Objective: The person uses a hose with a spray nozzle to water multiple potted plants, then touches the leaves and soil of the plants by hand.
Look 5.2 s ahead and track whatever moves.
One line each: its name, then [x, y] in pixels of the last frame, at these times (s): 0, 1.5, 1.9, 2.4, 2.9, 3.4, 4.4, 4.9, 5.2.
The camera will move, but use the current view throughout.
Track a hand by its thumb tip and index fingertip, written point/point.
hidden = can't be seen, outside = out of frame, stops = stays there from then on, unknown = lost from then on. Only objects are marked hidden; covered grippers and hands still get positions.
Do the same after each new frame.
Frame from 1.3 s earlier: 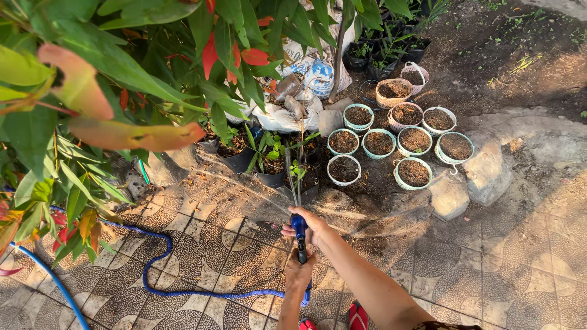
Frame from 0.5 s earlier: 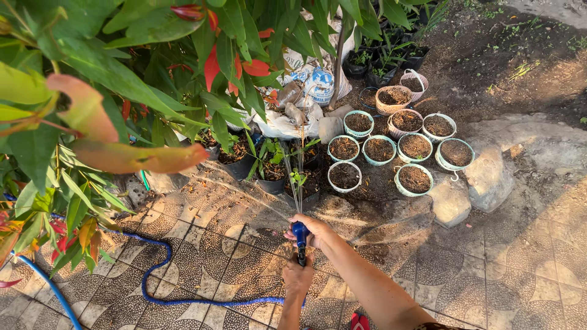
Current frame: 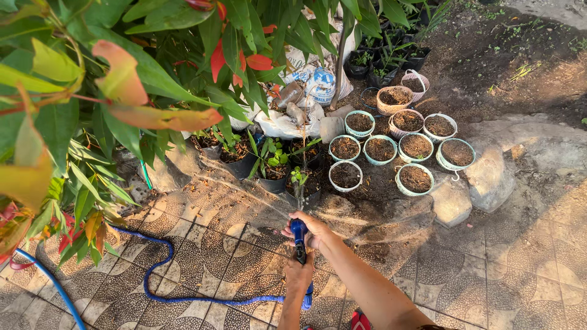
blue spray nozzle on a hose: [300, 241] [303, 230] [310, 227] [343, 221] [348, 234] [347, 235] [346, 204] [341, 190] [339, 185]
left hand: [312, 252]/[294, 256] [316, 240]/[309, 243] [322, 224]/[318, 233] [339, 226]/[337, 232] [331, 227]/[333, 230] [322, 220]/[317, 217] [340, 222]/[337, 217] [338, 205]/[337, 201] [336, 200]/[333, 196]
right hand: [290, 214]/[288, 222] [319, 198]/[316, 208] [328, 255]/[325, 230] [339, 236]/[339, 240] [340, 243]/[341, 244] [340, 246]/[339, 248] [341, 212]/[339, 217] [336, 196]/[336, 201] [334, 190]/[333, 195]

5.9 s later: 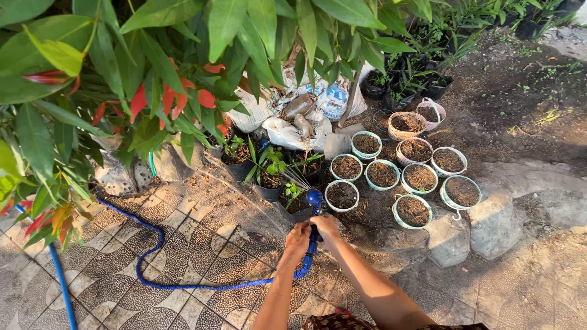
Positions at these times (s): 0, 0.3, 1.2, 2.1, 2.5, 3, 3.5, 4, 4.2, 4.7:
blue spray nozzle on a hose: [316, 213] [305, 216] [302, 223] [294, 219] [274, 208] [263, 194] [257, 192] [243, 188] [237, 187] [224, 180]
left hand: [308, 227]/[306, 224] [298, 232]/[298, 230] [293, 241]/[294, 237] [272, 242]/[274, 238] [261, 248]/[265, 243] [254, 243]/[259, 239] [249, 217]/[250, 212] [245, 199]/[246, 194] [238, 194]/[243, 189] [223, 177]/[232, 176]
right hand: [311, 219]/[311, 222] [300, 226]/[303, 230] [297, 232]/[299, 233] [290, 231]/[290, 232] [272, 219]/[274, 219] [261, 204]/[263, 204] [255, 198]/[261, 199] [246, 197]/[253, 195] [243, 193]/[247, 190] [229, 197]/[229, 177]

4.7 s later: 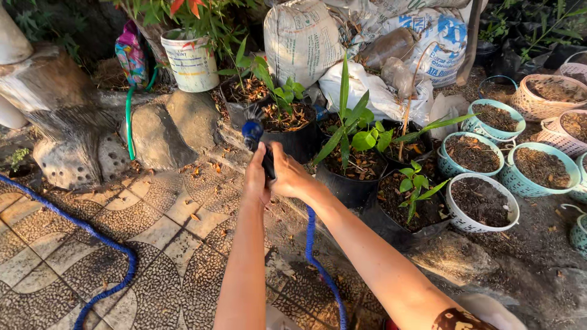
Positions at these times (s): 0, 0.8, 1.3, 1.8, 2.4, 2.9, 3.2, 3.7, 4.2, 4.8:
blue spray nozzle on a hose: [262, 151] [232, 122] [232, 116] [234, 119] [232, 115] [229, 116] [226, 116] [224, 115] [218, 114] [232, 121]
left hand: [261, 144]/[275, 145] [234, 114]/[239, 122] [236, 109]/[237, 123] [240, 117]/[240, 128] [238, 112]/[240, 125] [236, 115]/[236, 127] [233, 114]/[235, 127] [231, 113]/[232, 126] [224, 113]/[227, 123] [238, 118]/[239, 128]
right hand: [272, 187]/[273, 144] [293, 166]/[283, 155] [267, 131]/[257, 118] [262, 100]/[255, 86] [268, 87]/[270, 83] [277, 85]/[280, 79] [270, 90]/[271, 87] [251, 99]/[244, 96] [241, 89]/[248, 76] [263, 97]/[258, 96]

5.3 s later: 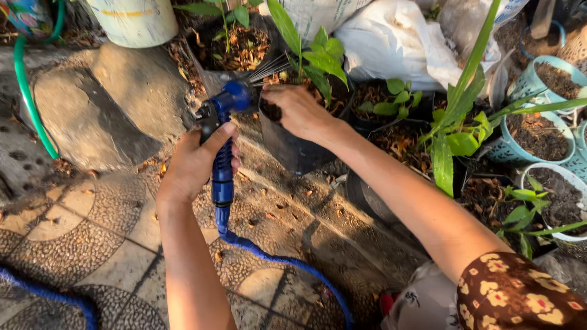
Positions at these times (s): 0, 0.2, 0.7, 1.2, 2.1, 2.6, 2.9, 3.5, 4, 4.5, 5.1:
blue spray nozzle on a hose: [220, 124] [225, 130] [228, 132] [228, 138] [230, 142] [264, 147] [284, 146] [311, 143] [327, 143] [322, 135] [338, 124]
left hand: [231, 125]/[232, 138] [237, 129]/[237, 143] [240, 132]/[241, 144] [239, 132]/[242, 148] [241, 145]/[243, 162] [278, 153]/[272, 166] [299, 152]/[290, 164] [326, 150]/[315, 162] [341, 148]/[330, 160] [336, 136]/[325, 148] [352, 130]/[338, 145]
right hand: [293, 108]/[262, 99] [332, 117]/[303, 112] [329, 109]/[298, 82] [307, 95]/[277, 81] [299, 128]/[283, 127] [377, 95]/[363, 93] [370, 109]/[372, 107] [376, 133]/[367, 119] [424, 187]/[402, 174] [464, 147]/[461, 142] [412, 100]/[402, 100]

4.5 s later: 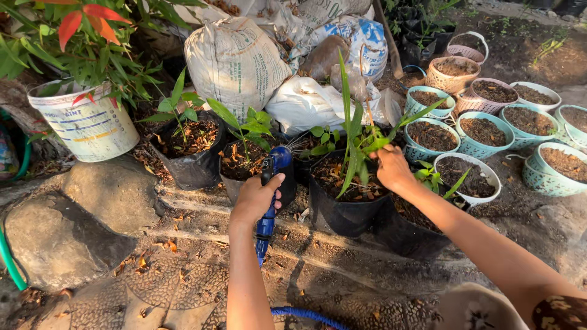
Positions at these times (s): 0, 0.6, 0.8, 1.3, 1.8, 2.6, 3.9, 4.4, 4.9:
blue spray nozzle on a hose: [272, 179] [283, 169] [285, 170] [285, 172] [283, 174] [292, 189] [297, 194] [316, 202] [364, 202]
left hand: [282, 176]/[278, 188] [294, 170]/[288, 185] [296, 171]/[290, 182] [296, 171]/[291, 183] [293, 176]/[289, 187] [304, 193]/[296, 203] [309, 198]/[298, 209] [327, 206]/[321, 214] [376, 206]/[363, 211]
right hand: [381, 164]/[377, 161] [337, 144]/[331, 146] [337, 149]/[328, 151] [333, 143]/[318, 142] [339, 141]/[338, 144] [366, 184]/[347, 176] [358, 186]/[334, 176] [353, 189]/[350, 184] [392, 198]/[383, 192]

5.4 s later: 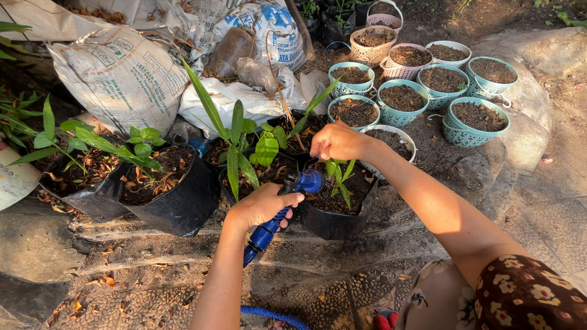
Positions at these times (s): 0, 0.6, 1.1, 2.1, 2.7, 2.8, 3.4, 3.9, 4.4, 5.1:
blue spray nozzle on a hose: [290, 194] [285, 192] [276, 177] [267, 159] [273, 153] [274, 153] stops
left hand: [303, 197]/[291, 208] [298, 192]/[288, 204] [289, 180]/[280, 191] [279, 163]/[269, 177] [285, 158]/[273, 171] [285, 157]/[274, 170] [287, 154]/[276, 168] stops
right hand: [325, 160]/[316, 157] [337, 147]/[325, 146] [317, 140]/[302, 141] [280, 158]/[280, 152] [303, 151]/[292, 144] [307, 151]/[296, 141] [302, 140]/[295, 125] [308, 134]/[308, 116] [326, 125]/[310, 114] [329, 120]/[324, 116]

